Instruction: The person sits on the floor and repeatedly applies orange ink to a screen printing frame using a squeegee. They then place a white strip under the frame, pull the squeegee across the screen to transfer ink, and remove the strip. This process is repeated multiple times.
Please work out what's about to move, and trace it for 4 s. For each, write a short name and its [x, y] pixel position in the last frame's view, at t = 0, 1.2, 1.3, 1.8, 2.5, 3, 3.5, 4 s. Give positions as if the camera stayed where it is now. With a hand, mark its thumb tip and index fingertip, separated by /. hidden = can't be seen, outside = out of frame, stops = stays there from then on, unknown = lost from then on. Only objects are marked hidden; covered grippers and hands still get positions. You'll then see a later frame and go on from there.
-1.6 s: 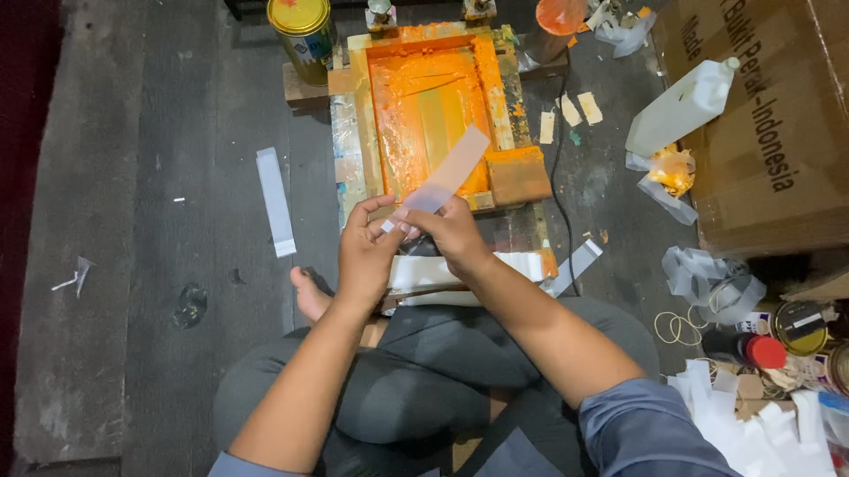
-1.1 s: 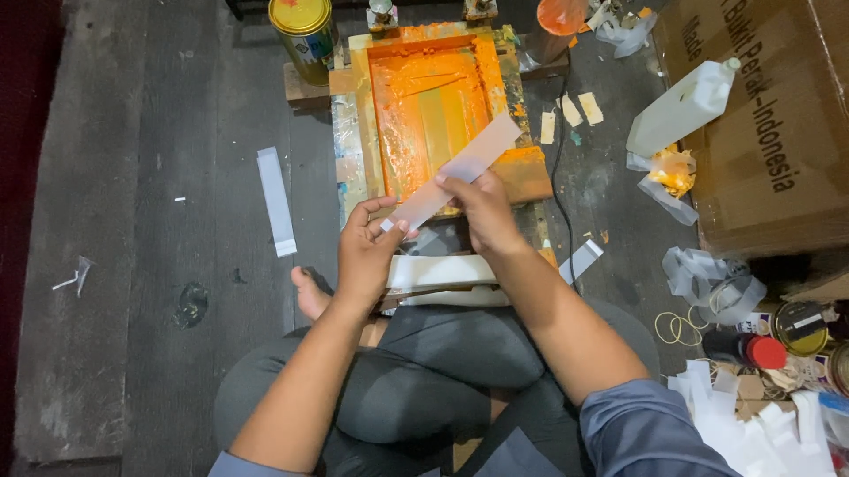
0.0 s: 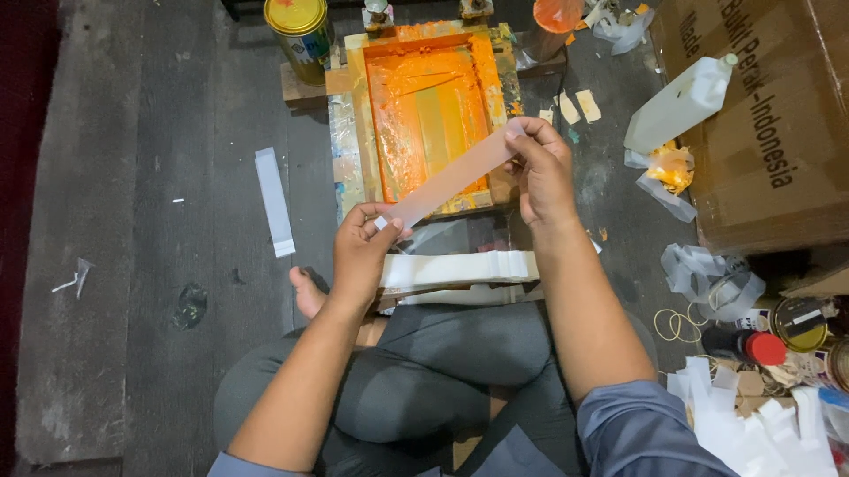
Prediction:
right hand: [507, 132]/[513, 126] [517, 138]/[513, 122] [525, 134]/[514, 117] [509, 141]/[519, 118] [464, 161]/[472, 146] [412, 201]/[419, 179] [395, 226]/[401, 197] [405, 215]/[411, 188]

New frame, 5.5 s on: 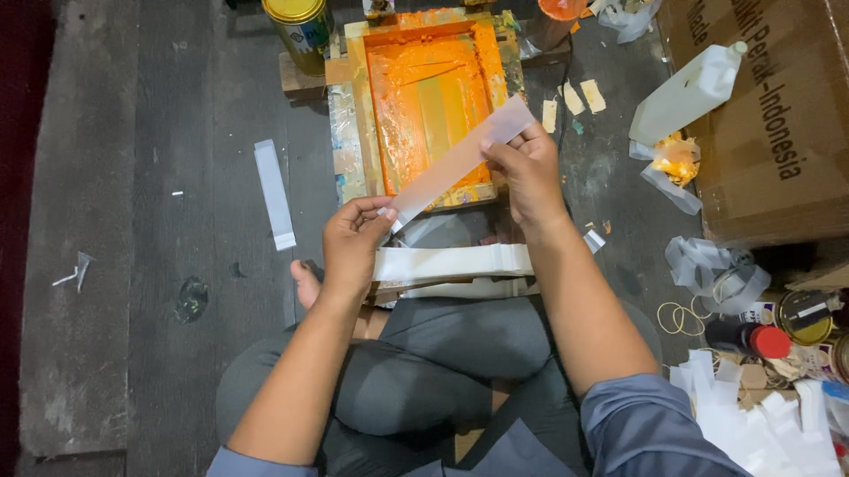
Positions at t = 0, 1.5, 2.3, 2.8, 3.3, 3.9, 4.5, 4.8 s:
right hand: [479, 141]/[494, 121] [520, 119]/[522, 112] [487, 133]/[495, 126] [456, 157]/[460, 147] [429, 179]/[433, 170] [406, 199]/[413, 184] [403, 208]/[409, 183] [412, 198]/[420, 176]

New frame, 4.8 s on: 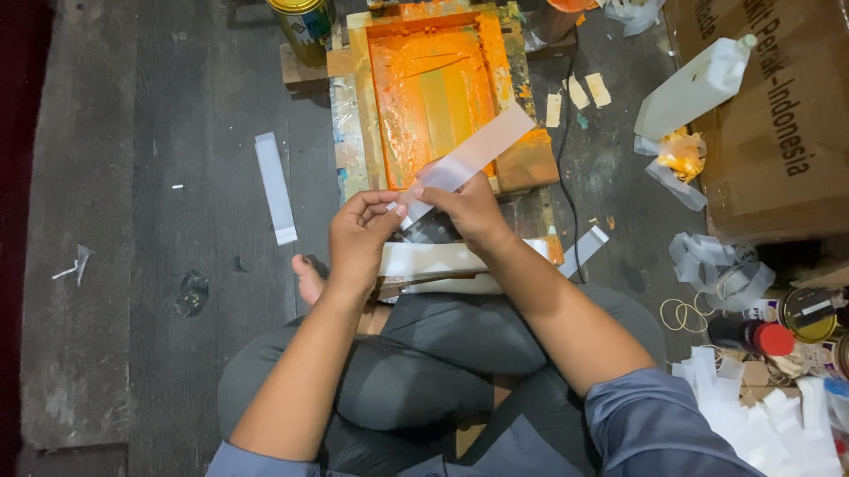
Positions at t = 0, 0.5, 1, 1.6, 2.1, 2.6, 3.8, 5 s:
translucent white strip: [464, 162] [469, 156] [466, 157] [463, 162] [461, 162] [459, 163] [440, 232] [269, 189]
left hand: [405, 208]/[396, 194] [401, 206]/[392, 192] [397, 204]/[390, 192] [393, 204]/[386, 191] [392, 204]/[384, 192] [391, 202]/[382, 191] [370, 256]/[358, 238] [269, 230]/[263, 214]
right hand: [414, 193]/[423, 170] [441, 171]/[447, 155] [466, 145]/[475, 130] [513, 122]/[524, 111] [522, 118]/[527, 106] [527, 122]/[527, 104] [508, 234]/[517, 214] [276, 154]/[260, 150]

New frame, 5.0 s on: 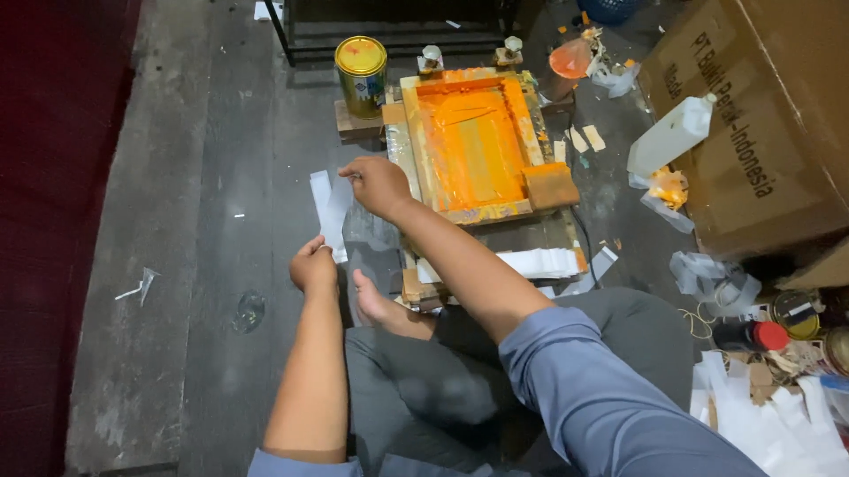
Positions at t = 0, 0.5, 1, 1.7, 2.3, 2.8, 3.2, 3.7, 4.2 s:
translucent white strip: hidden hidden hidden hidden [491, 265] [491, 265] [500, 264] [495, 262] [496, 243]
left hand: [327, 251]/[321, 237] [341, 244]/[324, 242] [345, 243]/[326, 244] [347, 243]/[322, 242] [371, 224]/[353, 209] [456, 255]/[456, 235] [462, 265]/[460, 250] [461, 262]/[462, 252] [462, 248]/[460, 242]
right hand: [355, 180]/[341, 177] [333, 206]/[324, 186] [339, 213]/[327, 178] [338, 219]/[322, 193] [519, 212]/[512, 189] [517, 257]/[512, 235] [518, 263]/[513, 241] [520, 258]/[518, 249] [523, 234]/[519, 227]

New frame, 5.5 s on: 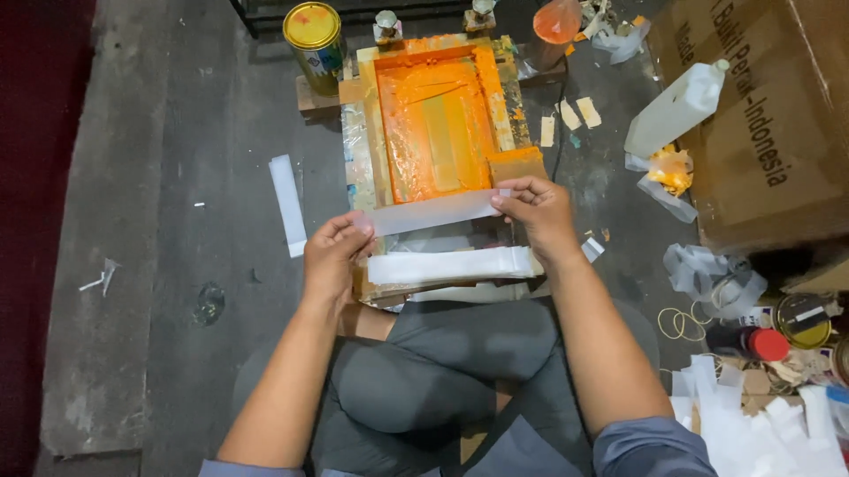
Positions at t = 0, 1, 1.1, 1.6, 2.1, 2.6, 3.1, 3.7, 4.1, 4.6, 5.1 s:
translucent white strip: [431, 212] [434, 214] [434, 214] [434, 213] [434, 214] [434, 214] [432, 212] [406, 237] [403, 246] [437, 218] [443, 224]
left hand: [368, 230]/[358, 216] [369, 232]/[359, 219] [369, 233]/[359, 220] [369, 232]/[360, 219] [370, 232]/[360, 219] [370, 232]/[361, 219] [369, 229]/[361, 217] [353, 230]/[344, 223] [381, 234]/[372, 200] [421, 263]/[414, 221] [425, 273]/[421, 231]
right hand: [493, 201]/[499, 186] [494, 203]/[500, 187] [494, 203]/[500, 187] [494, 202]/[501, 186] [495, 203]/[501, 186] [494, 204]/[501, 186] [493, 207]/[490, 194] [460, 260]/[445, 235] [434, 281]/[427, 270] [437, 258]/[436, 245] [440, 251]/[442, 239]

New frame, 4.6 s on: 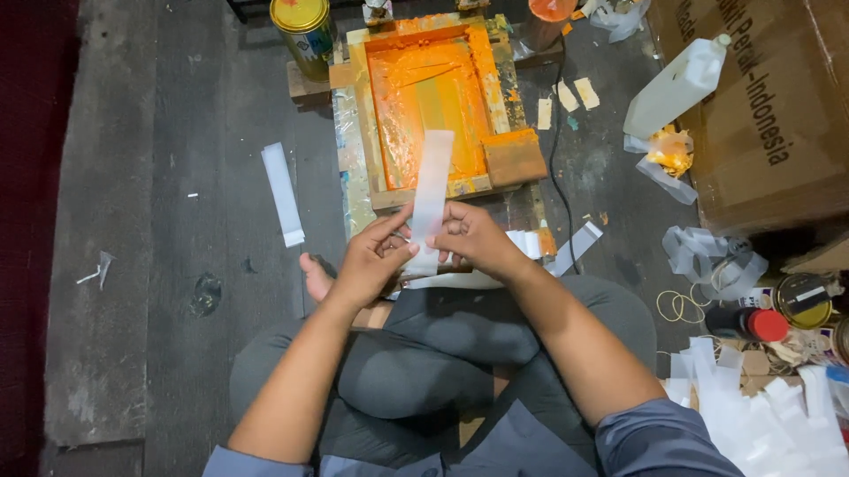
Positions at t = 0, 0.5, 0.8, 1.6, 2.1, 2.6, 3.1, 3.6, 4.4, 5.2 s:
translucent white strip: [430, 203] [435, 209] [444, 210] [453, 227] [449, 218] [443, 219] [433, 221] [432, 231] [436, 240] [431, 194]
orange-inked wooden screen printing frame: [427, 110] [427, 110] [427, 110] [427, 110] [427, 110] [427, 110] [427, 110] [429, 110] [431, 100] [424, 42]
wooden squeegee: [513, 156] [513, 156] [513, 156] [513, 156] [513, 156] [513, 156] [513, 156] [514, 150] [518, 138] [552, 9]
left hand: [414, 248]/[406, 206] [419, 258]/[414, 216] [419, 264]/[420, 227] [419, 275]/[428, 244] [413, 254]/[417, 233] [410, 251]/[413, 234] [409, 250]/[413, 233] [407, 255]/[412, 236] [408, 263]/[414, 244] [416, 207]/[418, 200]
right hand: [430, 243]/[429, 230] [433, 236]/[435, 224] [448, 219]/[452, 209] [492, 181]/[496, 175] [492, 178]/[500, 170] [487, 180]/[493, 170] [488, 201]/[492, 149] [489, 198]/[489, 159] [492, 178]/[500, 154] [502, 72]/[499, 59]

